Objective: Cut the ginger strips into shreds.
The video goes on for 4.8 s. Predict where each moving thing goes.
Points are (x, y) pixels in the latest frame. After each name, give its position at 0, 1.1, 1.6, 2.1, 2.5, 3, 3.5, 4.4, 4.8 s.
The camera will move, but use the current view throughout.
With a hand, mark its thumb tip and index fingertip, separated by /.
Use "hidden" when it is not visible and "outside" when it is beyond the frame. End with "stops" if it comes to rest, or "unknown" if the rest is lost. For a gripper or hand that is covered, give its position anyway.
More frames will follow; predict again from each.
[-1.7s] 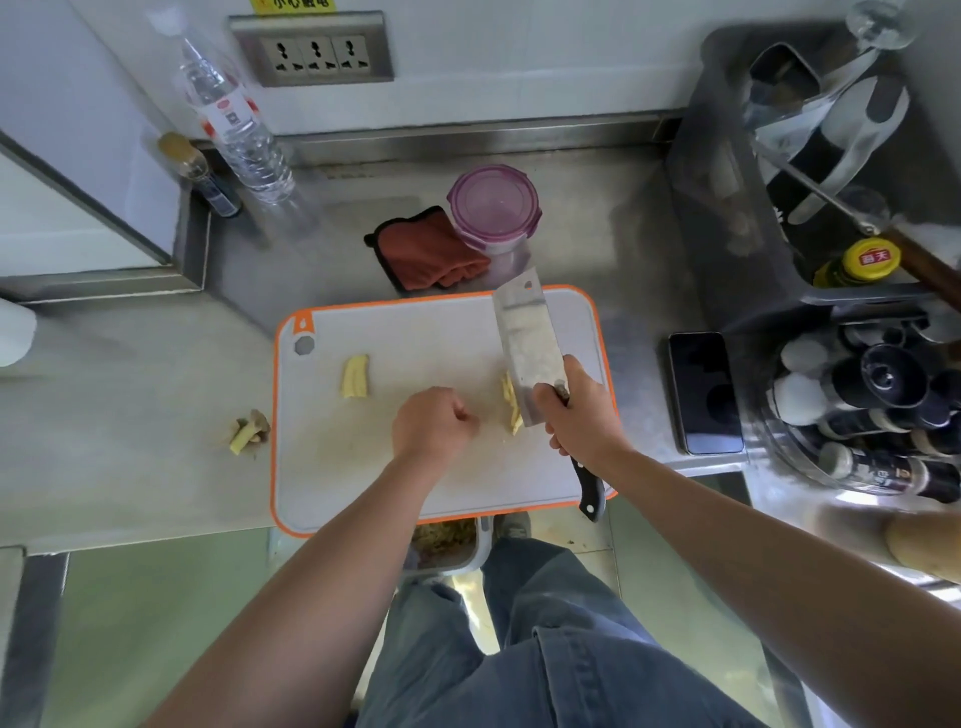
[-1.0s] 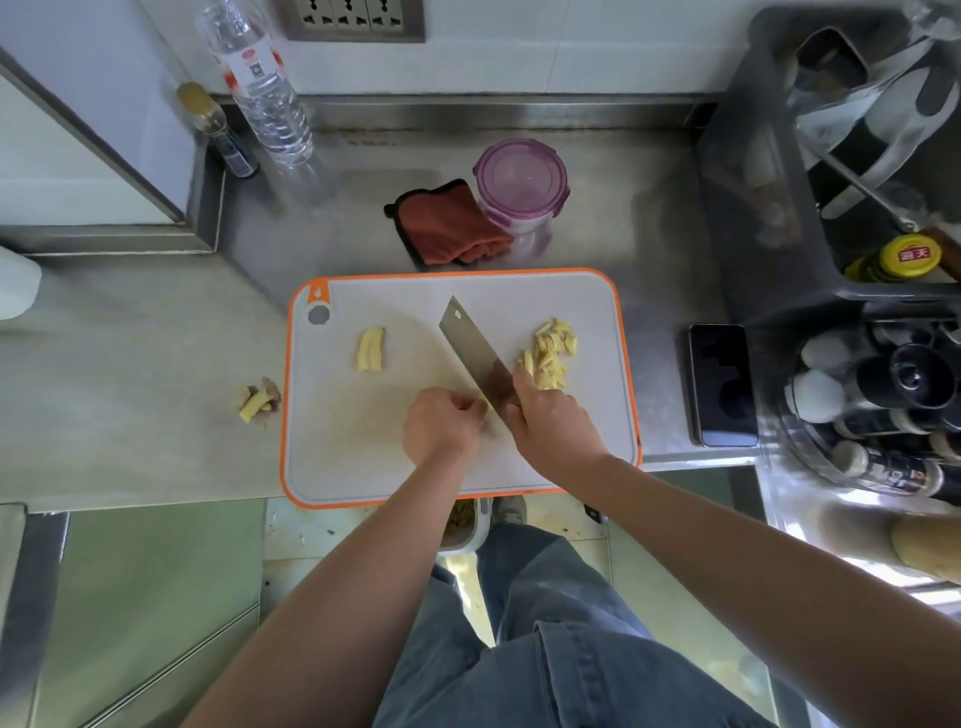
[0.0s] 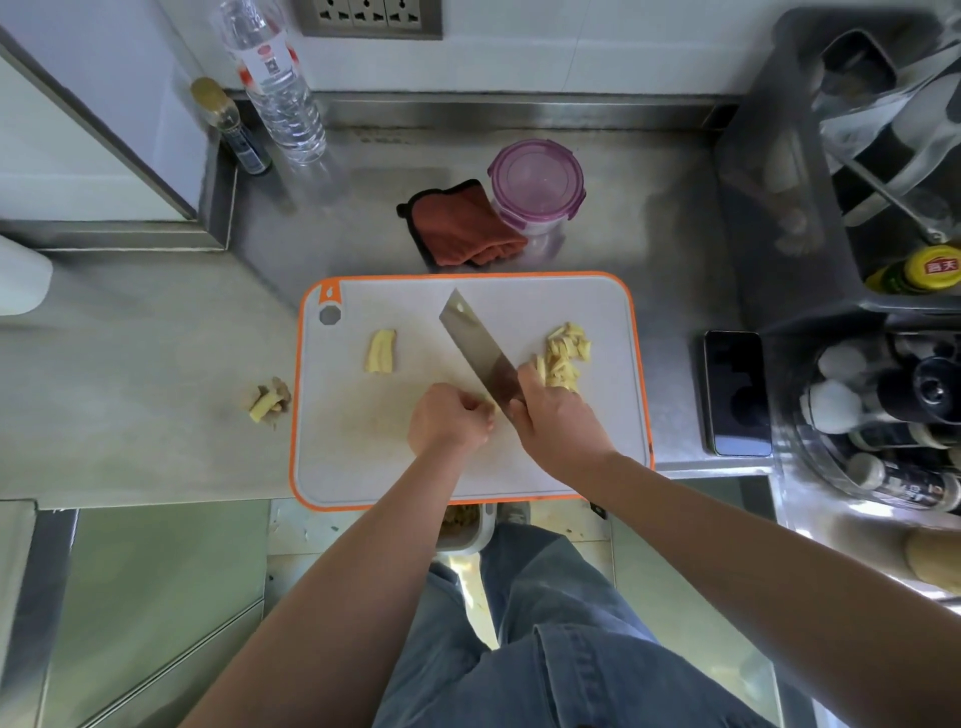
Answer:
cleaver with black handle: (493, 369) (523, 350) (514, 367) (504, 357) (494, 368) (497, 371) (487, 382) (484, 376) (490, 361)
bundle of ginger strips: (381, 351) (381, 351) (380, 349) (390, 352) (483, 408) stops
left hand: (489, 402)/(492, 417) (492, 399)/(490, 422) (400, 374)/(400, 370) (392, 362)/(370, 352) (477, 418)/(473, 391) (482, 416)/(475, 395) (469, 424)/(471, 422) (467, 433)/(475, 427) (470, 426)/(477, 423)
right hand: (516, 396)/(519, 380) (533, 374)/(540, 364) (534, 391)/(532, 377) (519, 378)/(519, 355) (516, 391)/(519, 376) (522, 397)/(526, 391) (521, 416)/(516, 403) (510, 408)/(511, 399) (507, 390)/(514, 383)

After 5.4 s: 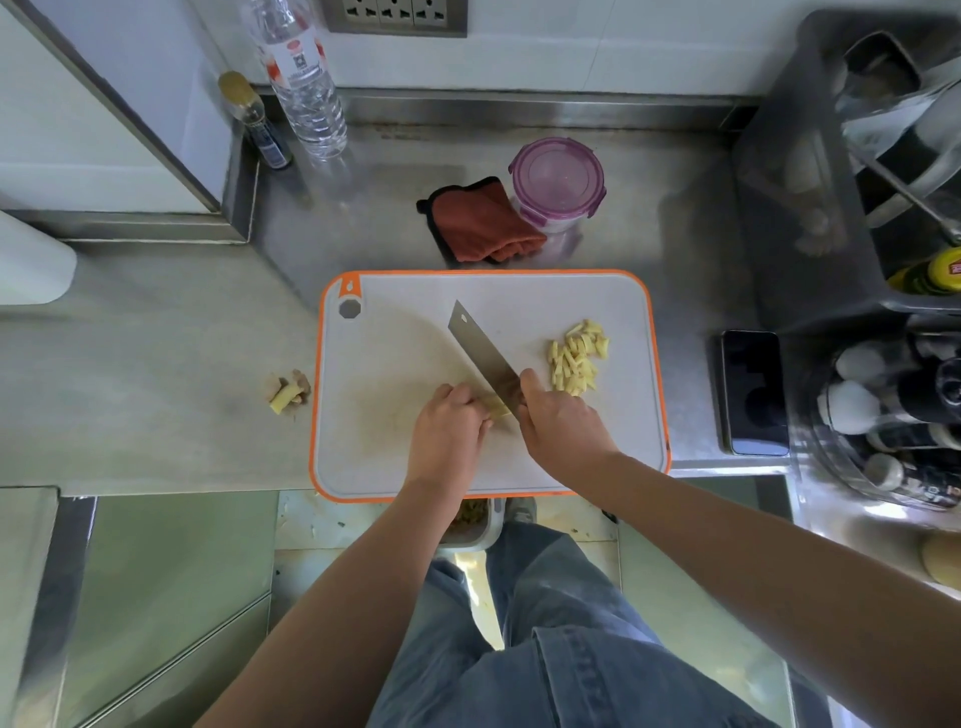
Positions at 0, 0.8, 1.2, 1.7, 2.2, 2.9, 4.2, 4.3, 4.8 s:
cleaver with black handle: (495, 371) (505, 357) (486, 374) (500, 354) (487, 375) (494, 361) (474, 376) stops
left hand: (483, 416)/(486, 408) (484, 415)/(482, 412) (475, 434)/(479, 433) (478, 438)/(478, 438) (476, 431)/(481, 433) (472, 437)/(478, 437) (479, 419)/(479, 428) stops
right hand: (524, 405)/(525, 396) (526, 382)/(531, 373) (522, 405)/(516, 388) (517, 384)/(523, 379) (510, 402)/(518, 391) (507, 391)/(515, 382) (508, 406)/(503, 382) (504, 405)/(505, 384) (516, 413)/(504, 386)

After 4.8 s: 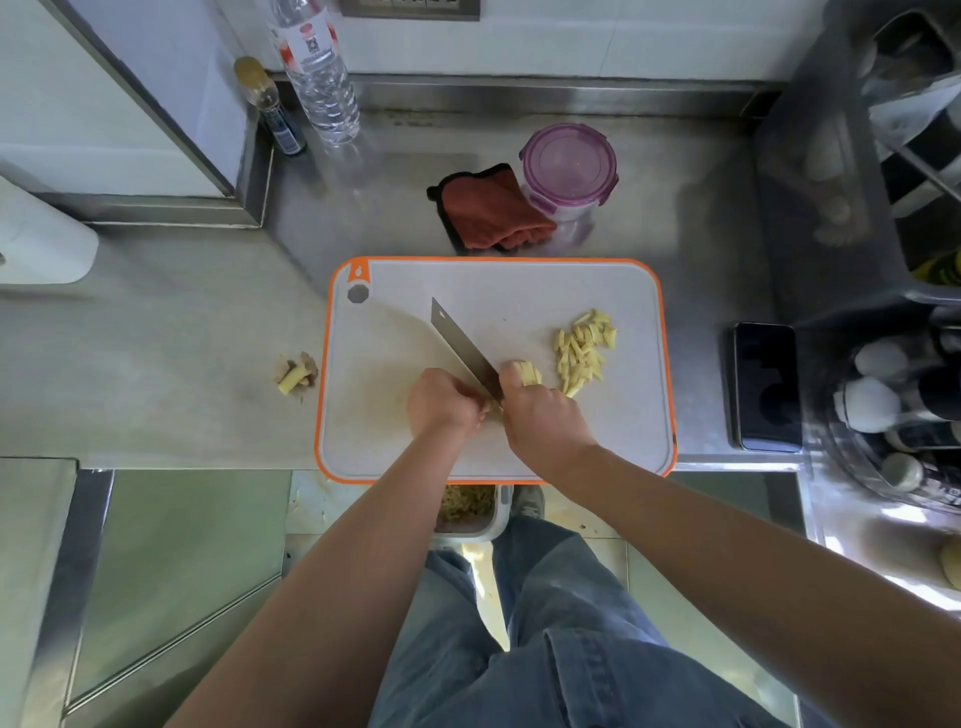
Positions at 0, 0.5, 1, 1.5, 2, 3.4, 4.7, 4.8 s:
cleaver with black handle: (478, 365) (482, 362) (499, 354) (488, 369) (477, 369) (488, 364) (519, 346) (493, 359)
left hand: (484, 403)/(487, 413) (485, 405)/(483, 414) (490, 397)/(488, 408) (481, 399)/(488, 412) (475, 402)/(482, 416) (476, 398)/(480, 406) (469, 398)/(477, 403) (459, 396)/(464, 392)
right hand: (520, 400)/(508, 374) (510, 393)/(511, 373) (523, 384)/(530, 377) (514, 401)/(515, 377) (514, 407)/(506, 386) (508, 400)/(513, 387) (533, 374)/(534, 371) (511, 387)/(514, 372)

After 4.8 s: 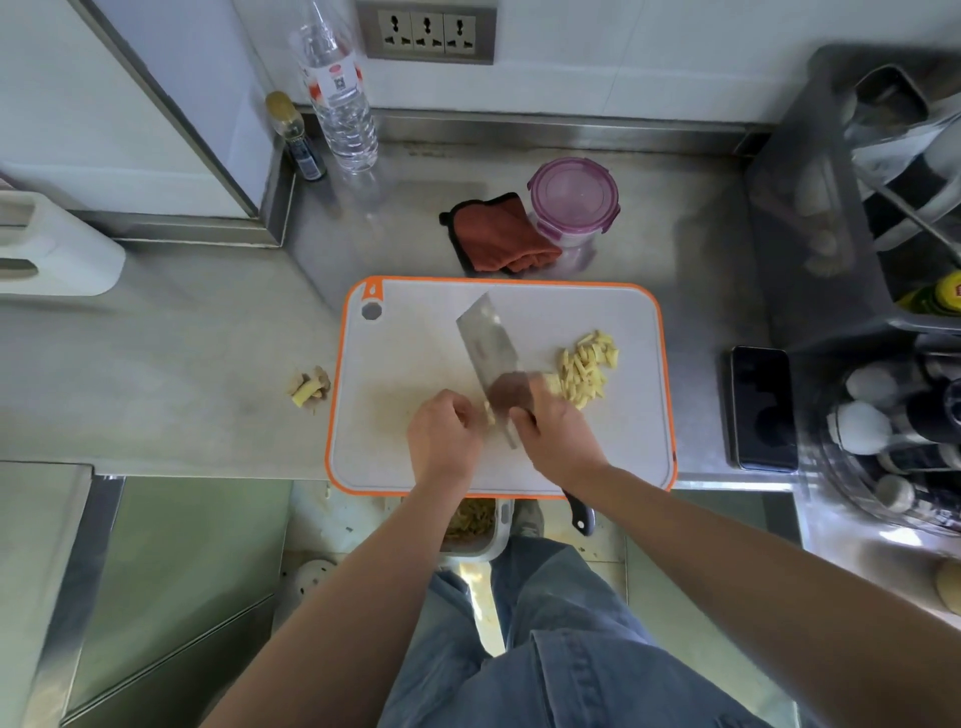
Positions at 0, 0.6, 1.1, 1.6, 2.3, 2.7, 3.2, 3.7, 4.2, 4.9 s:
cleaver with black handle: (500, 375) (564, 359) (519, 376) (507, 371) (495, 367) (490, 377) (522, 382) (498, 377) (620, 351) (630, 349)
pile of ginger shreds: (584, 368) (584, 368) (584, 368) (584, 368) (584, 368) (584, 368) (584, 368) (584, 368) (584, 368) (585, 394)
left hand: (467, 411)/(471, 407) (492, 395)/(491, 412) (507, 367)/(516, 378) (496, 367)/(516, 369) (477, 363)/(497, 362) (469, 376)/(488, 376) (511, 369)/(521, 392) (486, 364)/(503, 380) (607, 403)/(619, 366) (515, 324)/(575, 342)
right hand: (518, 403)/(520, 388) (579, 389)/(589, 388) (576, 393)/(557, 365) (553, 387)/(522, 351) (570, 400)/(533, 362) (578, 403)/(542, 363) (562, 340)/(537, 357) (538, 424)/(548, 375) (620, 384)/(638, 401) (647, 383)/(676, 422)

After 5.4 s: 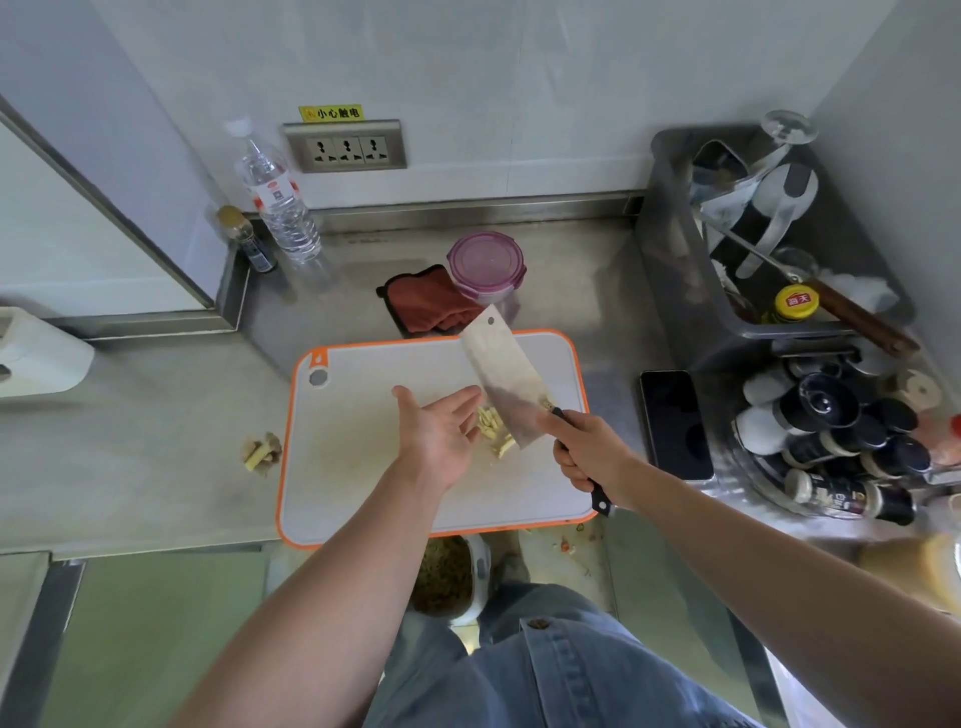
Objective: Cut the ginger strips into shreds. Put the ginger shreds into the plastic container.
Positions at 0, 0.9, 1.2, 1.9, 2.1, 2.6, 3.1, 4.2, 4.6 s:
cleaver with black handle: (518, 387) (514, 411) (470, 439) (468, 435) (479, 433) (460, 448) (388, 405) (191, 437) (185, 418)
pile of ginger shreds: (497, 428) (498, 420) (456, 450) (452, 452) (441, 453) stops
left hand: (405, 382)/(483, 393) (429, 463)/(408, 429) (408, 473)/(398, 437) (397, 483)/(393, 448) (397, 484)/(394, 447) (394, 491)/(391, 448) (385, 424)/(410, 432) (178, 483)/(142, 436) (208, 456)/(190, 423)
right hand: (539, 417)/(549, 438) (542, 460)/(541, 440) (495, 485)/(496, 465) (499, 468)/(490, 441) (508, 478)/(503, 449) (490, 489)/(487, 461) (439, 475)/(411, 429) (334, 458)/(347, 432) (340, 445)/(348, 427)

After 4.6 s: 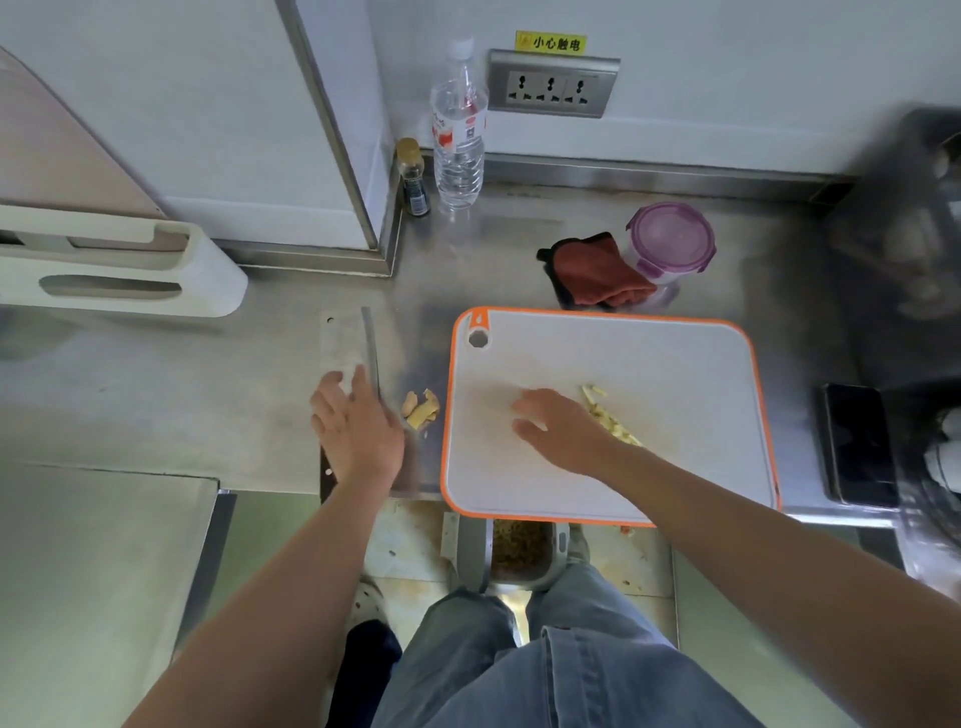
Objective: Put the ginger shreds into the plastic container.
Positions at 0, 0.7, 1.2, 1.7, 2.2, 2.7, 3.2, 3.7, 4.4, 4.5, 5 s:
cleaver with black handle: (345, 363) (346, 389) stops
round clear plastic container: (665, 255) (665, 255) (669, 252) (617, 302) (624, 371) (631, 443) (653, 450) (673, 449) (654, 463) (626, 441) (616, 426)
round purple clip lid: (671, 237) (671, 237) (673, 235) (621, 293) (629, 362) (637, 438) (659, 446) (683, 444) (662, 461) (641, 426) (647, 400)
left hand: (378, 408)/(359, 371) (562, 370)/(549, 372) (566, 361)/(549, 370) (600, 302)/(580, 320) (628, 360)/(619, 356) (650, 429)/(629, 427) (668, 453)/(663, 442) (682, 462)/(675, 453) (666, 448)/(652, 436) (643, 419)/(615, 396) (594, 369)/(645, 384)
right hand: (516, 418)/(515, 398) (658, 310)/(652, 309) (675, 263)/(670, 274) (654, 318)/(655, 324) (684, 327)/(689, 374) (683, 363)/(678, 404) (710, 398)/(704, 431) (733, 418)/(743, 439) (682, 403)/(681, 404) (674, 440)/(655, 382) (651, 430)/(643, 376)

